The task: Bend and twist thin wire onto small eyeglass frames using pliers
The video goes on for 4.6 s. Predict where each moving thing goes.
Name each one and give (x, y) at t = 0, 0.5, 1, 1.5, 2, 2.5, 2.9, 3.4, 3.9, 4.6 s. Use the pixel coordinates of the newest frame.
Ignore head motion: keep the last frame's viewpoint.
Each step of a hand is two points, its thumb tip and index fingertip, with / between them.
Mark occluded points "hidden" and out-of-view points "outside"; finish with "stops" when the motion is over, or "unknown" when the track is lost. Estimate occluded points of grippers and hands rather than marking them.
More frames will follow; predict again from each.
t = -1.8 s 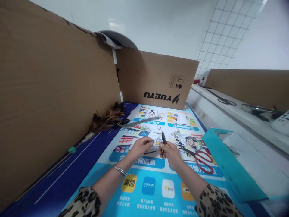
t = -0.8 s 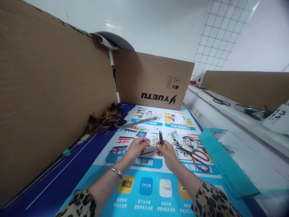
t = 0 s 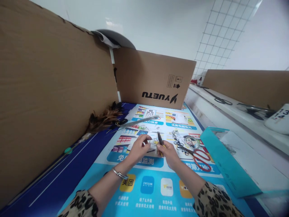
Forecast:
small wire eyeglass frame: (154, 143) (153, 146) (154, 146) (154, 145) (154, 145) (154, 145) (148, 141) stops
left hand: (149, 143)/(152, 140) (153, 144)/(152, 145) (154, 145)/(154, 144) (153, 146)/(153, 143) (151, 145)/(152, 144) (150, 145)/(152, 144) (146, 140)/(147, 140) stops
right hand: (159, 145)/(159, 147) (158, 146)/(157, 148) (159, 145)/(158, 145) (158, 147)/(158, 146) (157, 148)/(157, 146) (157, 148)/(157, 146) (165, 143)/(165, 140) (164, 148)/(167, 145) (164, 149)/(166, 147) (161, 145)/(161, 141)

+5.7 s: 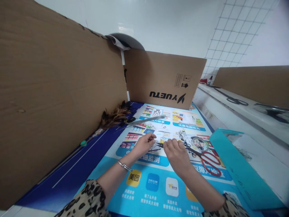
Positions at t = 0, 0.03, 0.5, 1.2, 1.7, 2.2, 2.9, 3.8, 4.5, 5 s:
yellow-handled pliers: (163, 146) (163, 146) (165, 145) (166, 143) (166, 142) (165, 146) (164, 144) (170, 142) (165, 143) (160, 140)
small wire eyeglass frame: (155, 142) (155, 142) (157, 142) (156, 141) (156, 139) (159, 144) (160, 147) (153, 139) stops
left hand: (155, 141)/(156, 138) (155, 141)/(156, 139) (156, 143)/(157, 140) (154, 142)/(157, 137) (154, 140)/(155, 137) (159, 144)/(160, 142) (160, 148)/(160, 146) (150, 141)/(153, 140) stops
right hand: (169, 148)/(165, 143) (169, 148)/(166, 143) (172, 147)/(168, 142) (170, 145)/(168, 141) (170, 145)/(170, 140) (164, 149)/(164, 150) (164, 149)/(163, 151) (169, 145)/(170, 143) (165, 146)/(169, 143) (161, 142)/(165, 142)

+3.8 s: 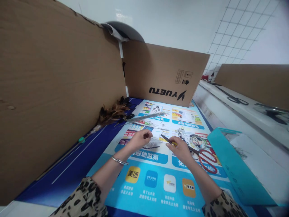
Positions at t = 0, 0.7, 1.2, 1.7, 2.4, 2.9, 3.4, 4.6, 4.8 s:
yellow-handled pliers: (169, 140) (164, 141) (160, 138) (160, 137) (160, 138) (165, 135) (164, 139) stops
small wire eyeglass frame: (153, 137) (151, 139) (152, 138) (152, 136) (151, 137) (150, 135) (148, 143) (155, 139) (155, 139)
left hand: (149, 139)/(152, 138) (149, 139)/(150, 138) (149, 141)/(152, 139) (151, 139)/(152, 138) (151, 137)/(152, 138) (150, 133)/(150, 136) (151, 137)/(151, 139) (154, 140)/(155, 138) (154, 140)/(155, 138)
right hand: (168, 144)/(169, 142) (164, 144)/(168, 141) (161, 140)/(164, 140) (160, 142)/(164, 138) (162, 140)/(162, 137) (165, 138)/(166, 134) (165, 142)/(165, 137) (168, 140)/(168, 137) (167, 141)/(167, 137)

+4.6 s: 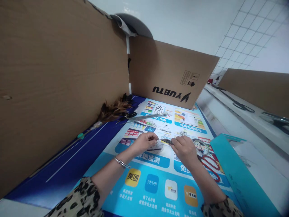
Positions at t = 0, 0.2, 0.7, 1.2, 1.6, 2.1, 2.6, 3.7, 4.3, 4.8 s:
yellow-handled pliers: (168, 141) (168, 142) (167, 143) (168, 142) (170, 141) (170, 141) (175, 138) (181, 117) (179, 119) (178, 118)
small wire eyeglass frame: (158, 142) (159, 142) (159, 142) (159, 142) (160, 142) (160, 142) (161, 140) (170, 117) stops
left hand: (157, 142)/(158, 141) (157, 142)/(158, 141) (156, 143)/(157, 143) (157, 142)/(160, 143) (157, 144)/(160, 144) (157, 143)/(159, 144) (159, 140)/(160, 141) (166, 118)/(168, 120) stops
right hand: (172, 145)/(172, 140) (171, 145)/(171, 141) (170, 145)/(170, 142) (171, 145)/(171, 141) (173, 144)/(172, 140) (173, 143)/(172, 140) (177, 140)/(177, 136) (183, 118)/(183, 117) stops

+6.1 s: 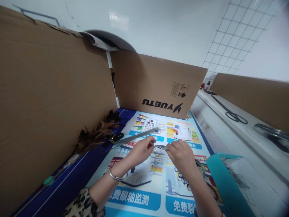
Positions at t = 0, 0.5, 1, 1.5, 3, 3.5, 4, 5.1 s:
yellow-handled pliers: (165, 148) (165, 148) (167, 145) (167, 146) (173, 143) (167, 146) (166, 148) (165, 149)
right hand: (169, 149)/(168, 147) (168, 149)/(168, 147) (169, 147)/(169, 144) (168, 147)/(169, 146) (175, 146)/(175, 142) (169, 149)/(170, 146) (169, 151)/(169, 148) (169, 151)/(169, 149)

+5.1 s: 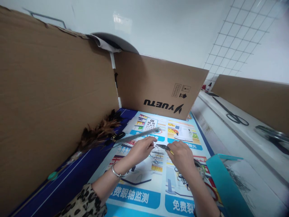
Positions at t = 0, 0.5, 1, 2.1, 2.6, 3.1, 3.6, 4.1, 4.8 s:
left hand: (152, 146)/(157, 142) (154, 146)/(158, 146) (153, 146)/(155, 147) (152, 146)/(155, 147) (152, 142)/(154, 144) (153, 145)/(155, 144) (152, 144)/(156, 145) (151, 147)/(154, 146) (152, 147)/(154, 147)

